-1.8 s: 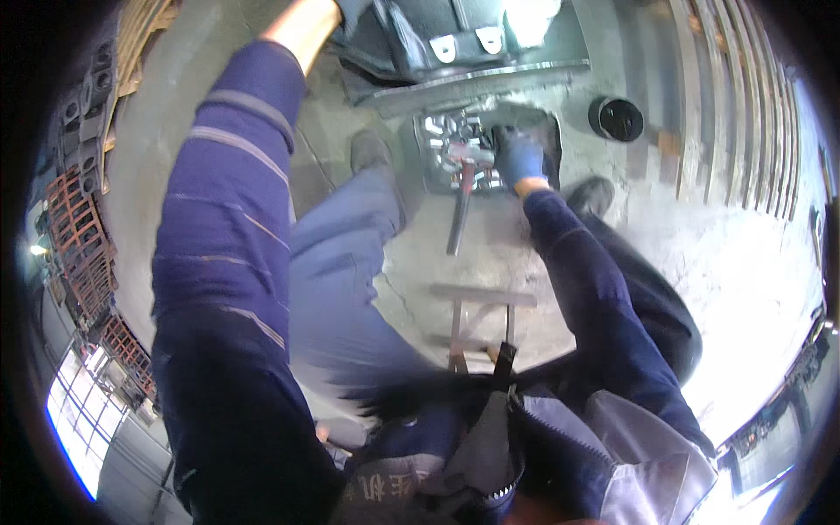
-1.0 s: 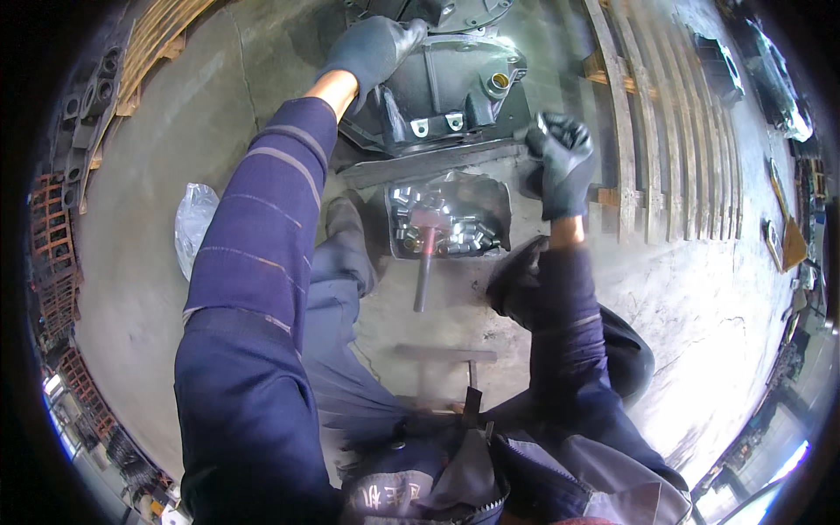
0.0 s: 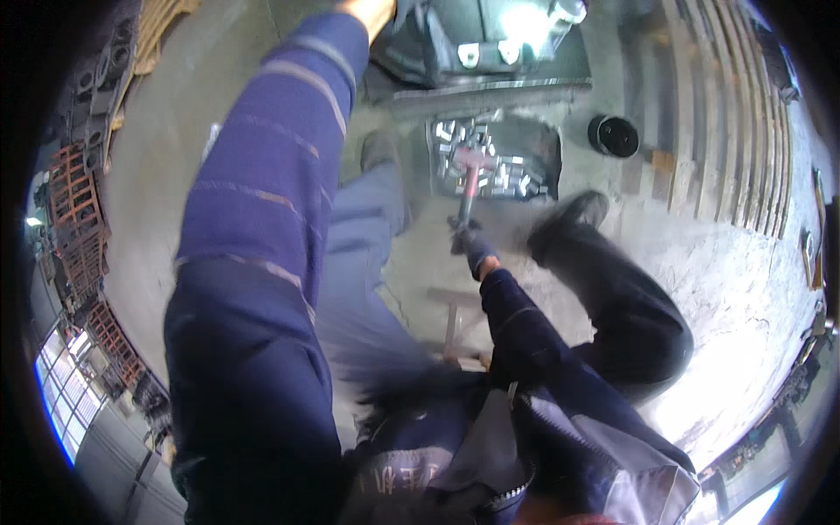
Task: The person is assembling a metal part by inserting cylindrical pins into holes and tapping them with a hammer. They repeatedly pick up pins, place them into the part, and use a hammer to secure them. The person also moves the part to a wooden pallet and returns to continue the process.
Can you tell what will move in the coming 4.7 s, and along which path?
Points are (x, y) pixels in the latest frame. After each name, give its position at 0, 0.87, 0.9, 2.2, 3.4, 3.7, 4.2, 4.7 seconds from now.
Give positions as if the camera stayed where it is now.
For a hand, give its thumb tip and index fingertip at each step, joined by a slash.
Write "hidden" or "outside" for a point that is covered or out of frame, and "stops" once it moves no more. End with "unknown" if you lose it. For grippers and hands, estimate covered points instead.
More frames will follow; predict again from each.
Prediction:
red and black hammer: (469, 190) (626, 45) (624, 41) hidden hidden hidden outside (660, 13)
dark metal bell housing: (472, 33) (480, 22) (482, 22) (484, 23) (488, 26) stops
right hand: (453, 220)/(449, 222) (660, 101)/(668, 90) (632, 111)/(642, 103) unknown

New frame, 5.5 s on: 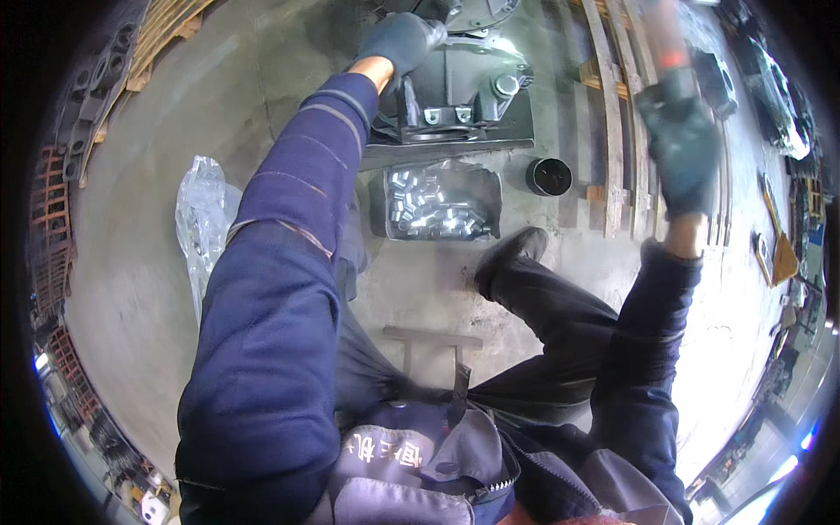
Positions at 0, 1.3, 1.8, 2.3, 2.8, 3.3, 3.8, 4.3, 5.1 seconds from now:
red and black hammer: (669, 46) (466, 225) stops
dark metal bell housing: (446, 89) (447, 90) (453, 91) (451, 120) (564, 212) (741, 358) (788, 372) (802, 322) (774, 211)
round steel driver plug: (505, 87) (510, 84) (461, 195) hidden hidden hidden hidden hidden hidden
left hand: (441, 30)/(423, 33) (427, 32)/(419, 33) (443, 33)/(417, 51) (445, 84)/(429, 78) (634, 275)/(637, 230) (762, 413)/(761, 391) (798, 390)/(791, 375) (814, 340)/(810, 323) (785, 193)/(781, 183)
right hand: (648, 93)/(649, 91) (501, 84)/(517, 74) (452, 197)/(458, 193) (488, 148)/(461, 134) (590, 294)/(572, 279) (704, 392)/(701, 373) (773, 401)/(773, 385) (788, 346)/(786, 331) (766, 237)/(760, 225)

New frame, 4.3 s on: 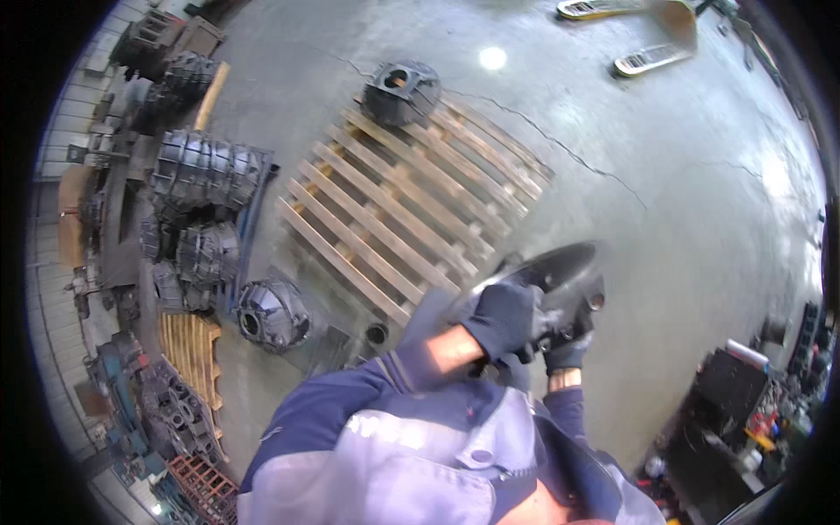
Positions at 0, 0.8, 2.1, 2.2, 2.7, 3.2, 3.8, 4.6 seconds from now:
dark metal bell housing: (538, 295) (492, 151) (479, 137) (479, 136) (479, 138) (475, 146) stops
dark metal bell housing: (402, 93) (402, 93) (416, 98) (418, 99) (415, 95) (408, 101) stops
left hand: (558, 313)/(535, 300) (474, 130)/(465, 124) (428, 109)/(411, 103) (430, 110)/(414, 105) (427, 111)/(415, 104) (363, 276)/(345, 286) (440, 428)/(443, 435) (373, 517)/(367, 520)
right hand: (580, 303)/(571, 284) (532, 161)/(519, 158) (475, 134)/(475, 138) (474, 133)/(476, 138) (468, 136)/(472, 147) (527, 172)/(526, 175) (516, 245)/(518, 243) (377, 379)/(381, 376)

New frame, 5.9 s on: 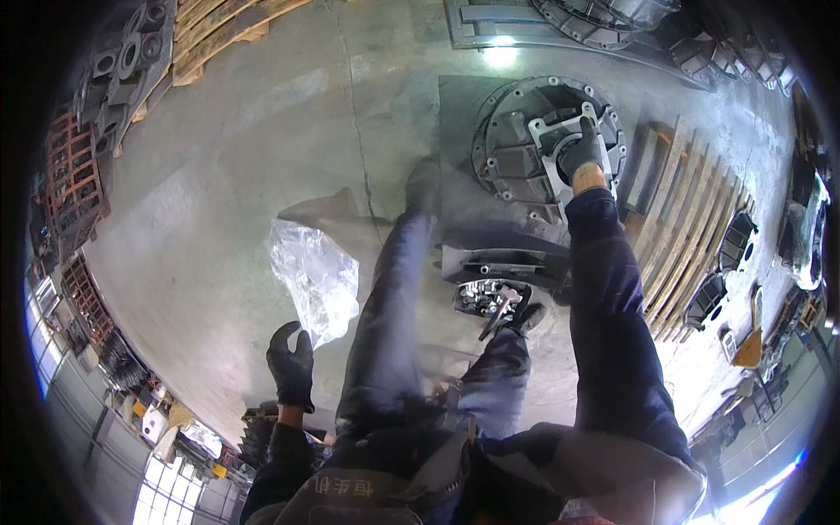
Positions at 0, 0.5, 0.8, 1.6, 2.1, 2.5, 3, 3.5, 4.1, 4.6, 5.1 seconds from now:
dark metal bell housing: (549, 144) (580, 295) (548, 354) (530, 282) (521, 275) (519, 277) (497, 258) (510, 255) (512, 310) (507, 345) (507, 345)
small cylindrical metal bushing: hidden hidden hidden hidden hidden hidden hidden hidden (541, 318) (524, 371) (524, 363)
left hand: (302, 333)/(296, 326) (558, 311)/(549, 296) (575, 377)/(557, 366) (558, 287)/(539, 272) (528, 258)/(533, 241) (536, 257)/(521, 242) (506, 220)/(498, 208) (507, 222)/(503, 213) (527, 308)/(525, 290) (514, 372)/(524, 365) (512, 368)/(520, 357)
right hand: (588, 118)/(563, 117) (599, 304)/(592, 284) (576, 361)/(564, 342) (531, 289)/(529, 269) (536, 287)/(533, 271) (524, 292)/(517, 274) (524, 294)/(521, 292) (495, 269)/(501, 262) (535, 321)/(542, 313) (518, 376)/(529, 370) (518, 362)/(527, 356)

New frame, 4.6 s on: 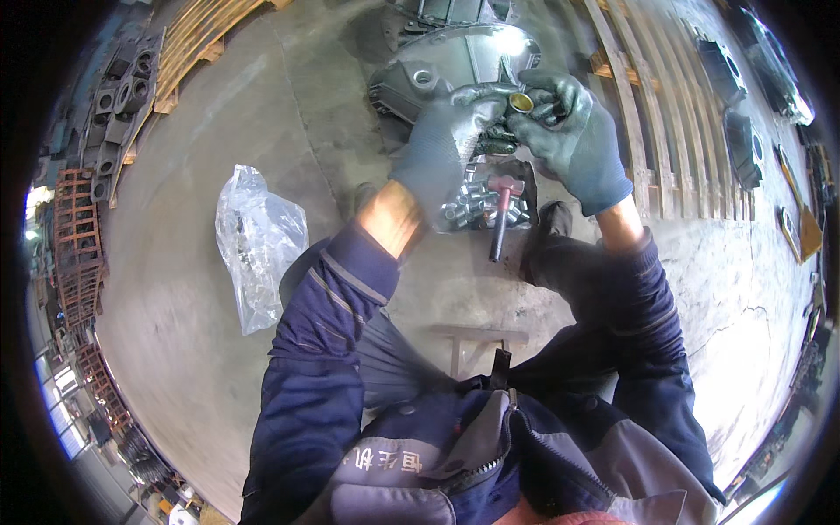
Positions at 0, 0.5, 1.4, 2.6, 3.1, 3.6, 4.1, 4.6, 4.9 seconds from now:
dark metal bell housing: (453, 72) (453, 72) (453, 72) (409, 114) (417, 111) (463, 77) (450, 82) stops
small cylindrical metal bushing: (521, 102) (510, 92) (517, 94) (573, 168) (574, 166) (580, 94) (443, 63) (440, 67) (439, 69)
left hand: (499, 104)/(515, 100) (485, 89)/(490, 76) (502, 96)/(497, 78) (335, 44)/(331, 39) (338, 42)/(341, 40) (404, 42)/(389, 62) (405, 35)/(405, 52) (411, 35)/(410, 52) (414, 38)/(409, 54)
right hand: (518, 122)/(526, 91) (507, 112)/(506, 78) (523, 113)/(521, 82) (572, 168)/(580, 167) (575, 166)/(580, 166) (586, 102)/(586, 85) (438, 72)/(447, 57) stops

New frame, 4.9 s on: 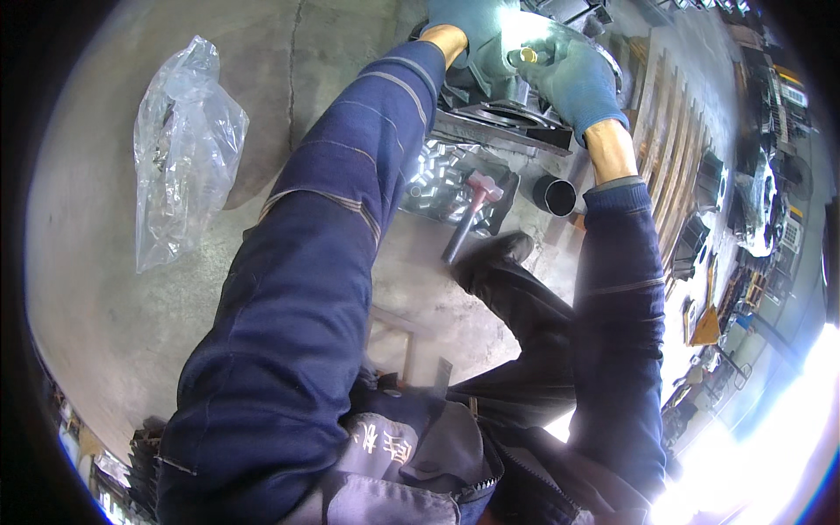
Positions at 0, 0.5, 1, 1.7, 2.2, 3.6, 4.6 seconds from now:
red and black hammer: (472, 210) (472, 210) (472, 210) (487, 206) (615, 128) (553, 114) (401, 205)
dark metal bell housing: (512, 68) (515, 66) (528, 71) (528, 72) (525, 70) (495, 83) (523, 69)
left hand: (515, 4)/(488, 10) (510, 13)/(488, 14) outside/(485, 4) outside/(467, 6) outside/(480, 9) outside/(480, 5) outside/(460, 1)
right hand: (521, 59)/(538, 53) (521, 60)/(533, 51) (510, 157)/(526, 147) (474, 217)/(469, 227) (582, 203)/(585, 187) (534, 188)/(541, 184) (442, 197)/(449, 189)

